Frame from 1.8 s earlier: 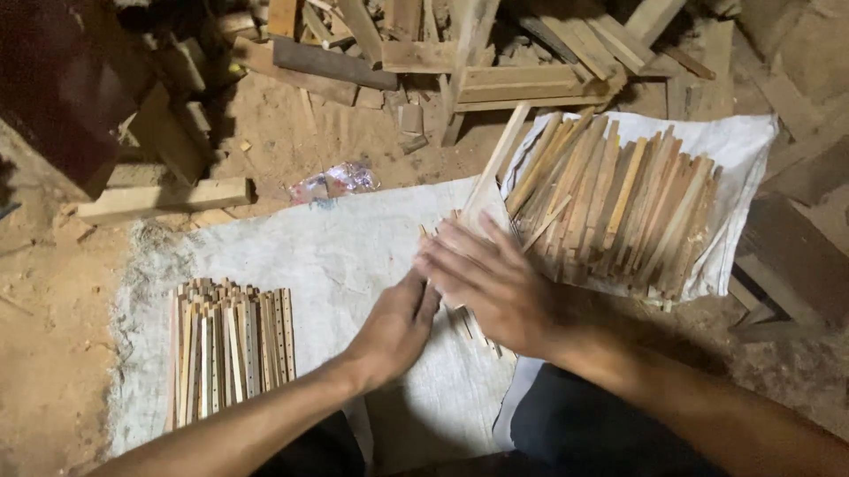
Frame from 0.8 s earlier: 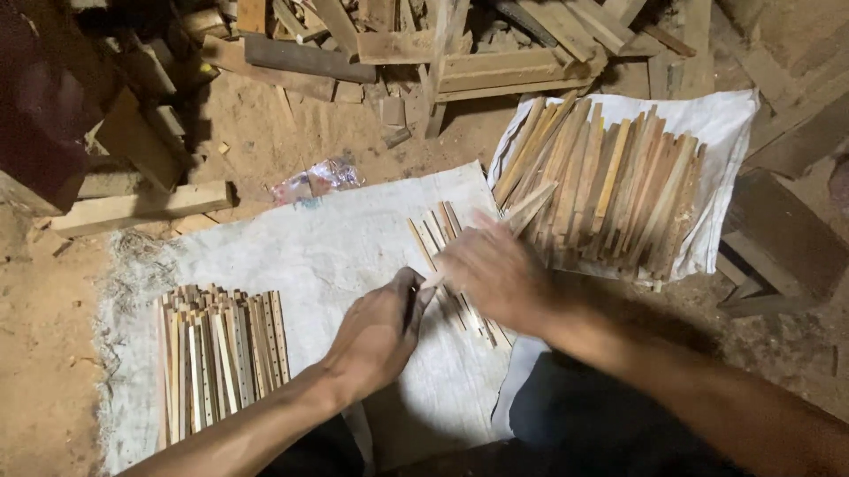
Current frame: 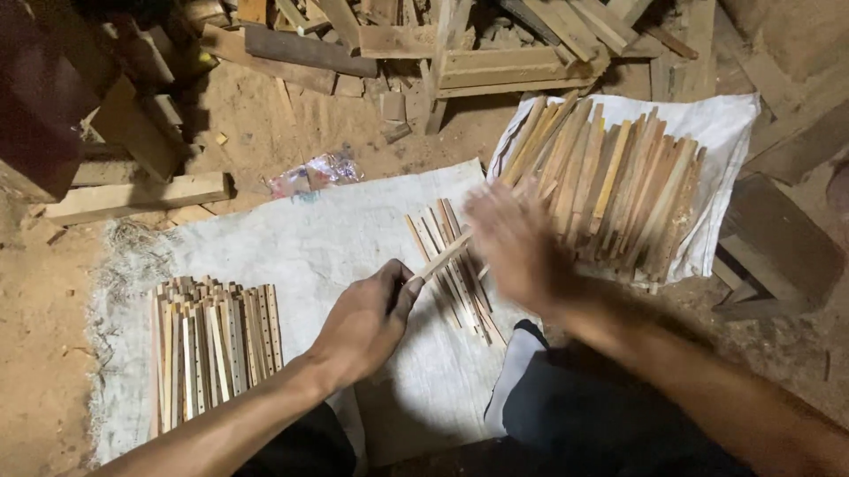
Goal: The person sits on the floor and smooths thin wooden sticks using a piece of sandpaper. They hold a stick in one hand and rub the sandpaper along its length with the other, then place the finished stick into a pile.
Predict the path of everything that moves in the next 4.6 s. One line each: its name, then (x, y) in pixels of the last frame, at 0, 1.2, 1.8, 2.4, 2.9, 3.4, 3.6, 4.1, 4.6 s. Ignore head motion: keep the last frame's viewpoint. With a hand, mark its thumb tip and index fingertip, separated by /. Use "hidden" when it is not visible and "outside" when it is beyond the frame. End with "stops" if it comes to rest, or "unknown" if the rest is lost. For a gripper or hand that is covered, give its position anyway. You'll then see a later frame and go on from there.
folded piece of sandpaper: (507, 216) (500, 215) hidden hidden hidden hidden hidden hidden (509, 183)
pale wooden stick with holes: (467, 237) (461, 231) (469, 230) (471, 240) (474, 246) (463, 229) (454, 225) (457, 226) (360, 154)
left hand: (415, 286)/(410, 298) (406, 291)/(398, 293) (408, 289)/(403, 292) (413, 289)/(413, 288) (413, 308)/(411, 299) (409, 287)/(410, 267) (399, 281)/(407, 270) (396, 273)/(399, 261) (309, 255)/(314, 234)
right hand: (481, 226)/(462, 200) (496, 220)/(460, 201) (517, 207)/(491, 181) (477, 243)/(450, 219) (468, 259)/(440, 235) (454, 255)/(427, 239) (485, 230)/(452, 213) (484, 219)/(463, 199) (513, 181)/(507, 171)

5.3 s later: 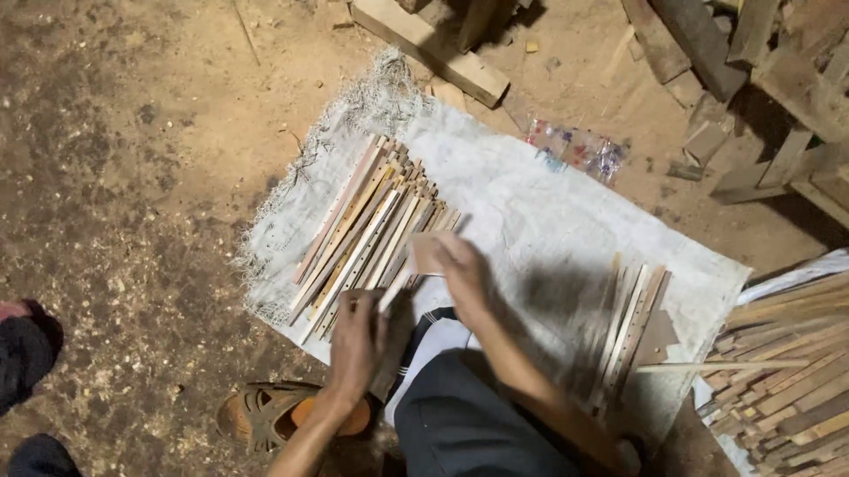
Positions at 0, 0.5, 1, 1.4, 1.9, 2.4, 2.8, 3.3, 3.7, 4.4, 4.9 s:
folded piece of sandpaper: (431, 253) (396, 262) (541, 300) (600, 349) (610, 344) outside outside (790, 465) (811, 450) outside outside
pale wooden stick with holes: (409, 269) (395, 242) hidden hidden hidden hidden hidden hidden hidden hidden hidden
yellowish wooden stick with holes: (594, 318) (594, 318) (594, 318) (594, 318) (594, 305) (821, 240) outside (841, 433) outside (833, 432) (817, 428)
left hand: (381, 318)/(385, 292) (370, 303)/(368, 281) (504, 313)/(510, 299) (565, 353)/(565, 337) (573, 344)/(576, 336) (726, 299)/(727, 280) outside/(787, 423) (735, 469)/(708, 441) (739, 458)/(710, 436) (748, 457)/(702, 453) (722, 455)/(688, 444)
right hand: (440, 243)/(434, 236) (400, 252)/(403, 246) (551, 298)/(548, 289) (620, 341)/(624, 343) (637, 343)/(627, 341) outside outside outside/(818, 443) (818, 468)/(838, 432) outside outside

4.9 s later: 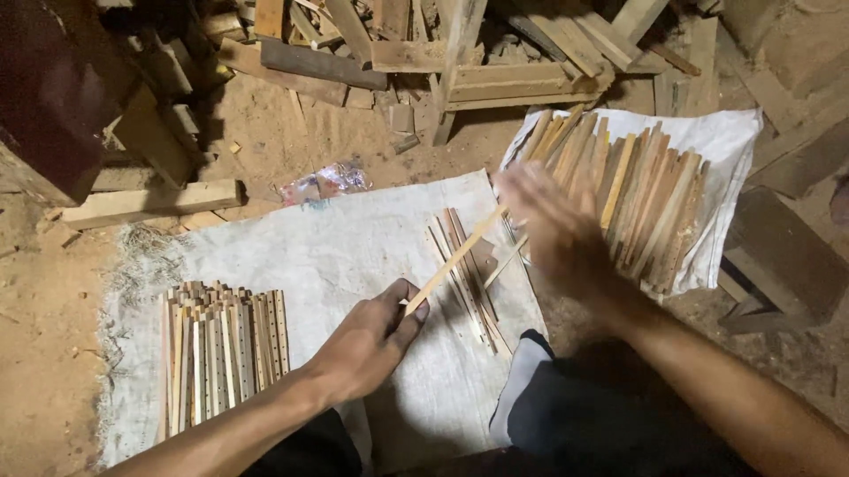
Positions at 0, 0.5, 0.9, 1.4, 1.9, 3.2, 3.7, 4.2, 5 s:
folded piece of sandpaper: (527, 199) (529, 190) (497, 219) (514, 208) (530, 194) (495, 216) (508, 208) (532, 197) (476, 235)
left hand: (422, 311)/(413, 321) (419, 310)/(419, 309) (424, 299)/(416, 312) (431, 306)/(423, 322) (424, 309)/(417, 322) (424, 315)/(419, 320) (423, 311)/(418, 320) (424, 306)/(421, 315) (427, 304)/(425, 301)
right hand: (524, 212)/(496, 183) (522, 204)/(503, 176) (498, 233)/(467, 213) (518, 224)/(482, 192) (531, 209)/(499, 186) (524, 209)/(492, 200) (489, 259)/(460, 239) (524, 214)/(502, 190) (482, 249)/(456, 229)

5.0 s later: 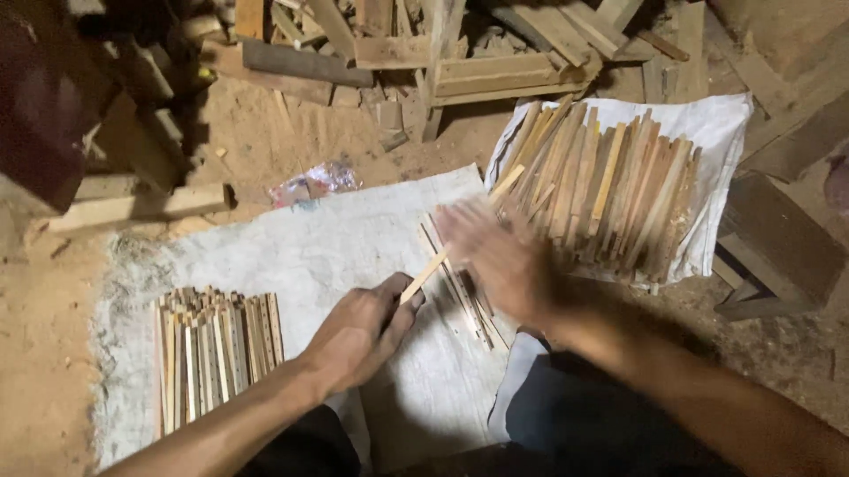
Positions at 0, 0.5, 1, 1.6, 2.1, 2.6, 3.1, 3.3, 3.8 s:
folded piece of sandpaper: (464, 236) (479, 225) (511, 201) (536, 199) hidden hidden hidden hidden hidden
yellowish wooden stick with holes: (460, 236) (461, 233) (460, 243) (459, 248) (370, 221) (374, 131) (464, 227) (474, 241) (480, 233)
left hand: (415, 306)/(414, 304) (410, 309)/(410, 303) (415, 309)/(422, 318) (410, 315)/(412, 314) (390, 272)/(390, 254) (402, 237)/(407, 253) (418, 298)/(416, 311) (423, 306)/(420, 320) (430, 297)/(423, 310)
right hand: (470, 251)/(443, 230) (477, 248)/(452, 223) (488, 216)/(476, 213) (515, 219)/(507, 187) (485, 260)/(481, 250) (458, 260)/(444, 256) (483, 238)/(452, 212) (512, 222)/(480, 195) (500, 246)/(460, 222)

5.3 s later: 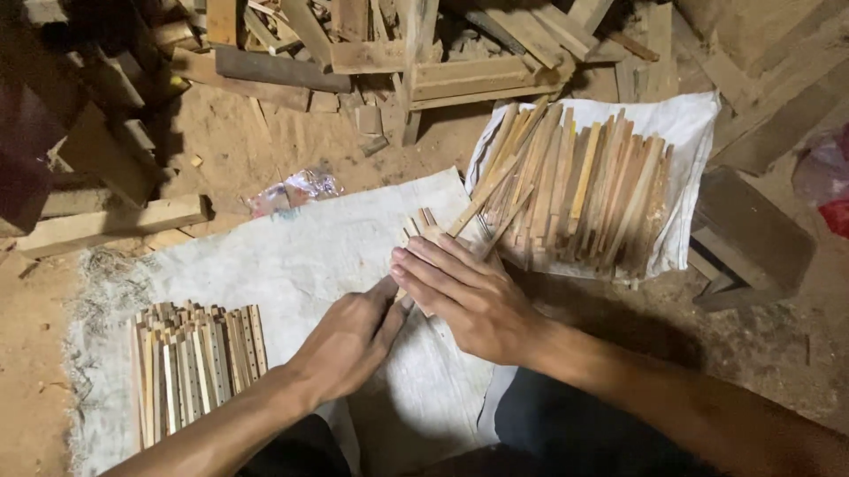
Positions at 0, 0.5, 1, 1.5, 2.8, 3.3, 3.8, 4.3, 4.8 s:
folded piece of sandpaper: (427, 272) (427, 274) (422, 267) (427, 259) hidden hidden (435, 242) (549, 157) (477, 179)
yellowish wooden stick with holes: (459, 225) (452, 232) (450, 223) (449, 222) (428, 279) (423, 278) (414, 274) (421, 225) (389, 234)
left hand: (408, 304)/(412, 301) (409, 312)/(414, 296) (400, 304)/(411, 288) (407, 302)/(416, 301) (411, 305)/(423, 327) (408, 297)/(422, 323) (405, 296)/(420, 317) (388, 307)/(385, 301) (369, 292)/(371, 277)
right hand: (444, 277)/(402, 267) (448, 277)/(406, 264) (439, 273)/(399, 256) (450, 261)/(407, 247) (486, 225)/(458, 202) (478, 239)/(441, 224) (441, 260)/(414, 243) (577, 146)/(557, 145) (496, 164)/(490, 174)

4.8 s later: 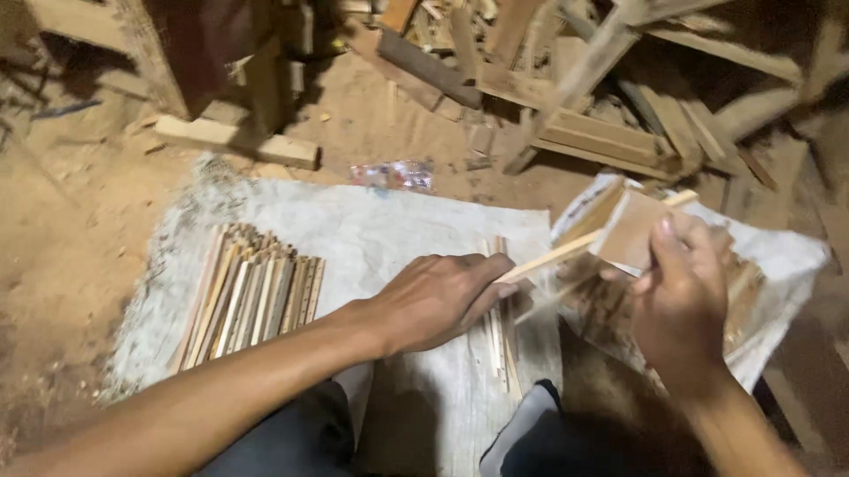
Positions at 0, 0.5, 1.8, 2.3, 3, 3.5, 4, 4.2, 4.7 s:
folded piece of sandpaper: (634, 231) (429, 242) (347, 300) (496, 316) (502, 327) (539, 274) (646, 248) (579, 313) (604, 284)
yellowish wooden stick with holes: (570, 248) (381, 264) (250, 322) hidden hidden hidden hidden hidden hidden
whitish wooden stick with holes: hidden hidden hidden (491, 284) (496, 300) (533, 275) (570, 237) (579, 299) (573, 309)
left hand: (503, 290)/(503, 278) (366, 321)/(369, 295) (330, 326)/(326, 313) (474, 326)/(474, 316) (493, 335)/(486, 322) (520, 300)/(512, 298) (550, 293)/(542, 301) (544, 357)/(549, 336) (516, 322)/(544, 361)
right hand: (663, 225)/(649, 231) (440, 232)/(440, 241) (357, 289)/(355, 294) (507, 313)/(501, 324) (518, 321)/(523, 333) (559, 262)/(552, 263) (633, 247)/(618, 224) (586, 327)/(566, 299) (602, 305)/(577, 275)

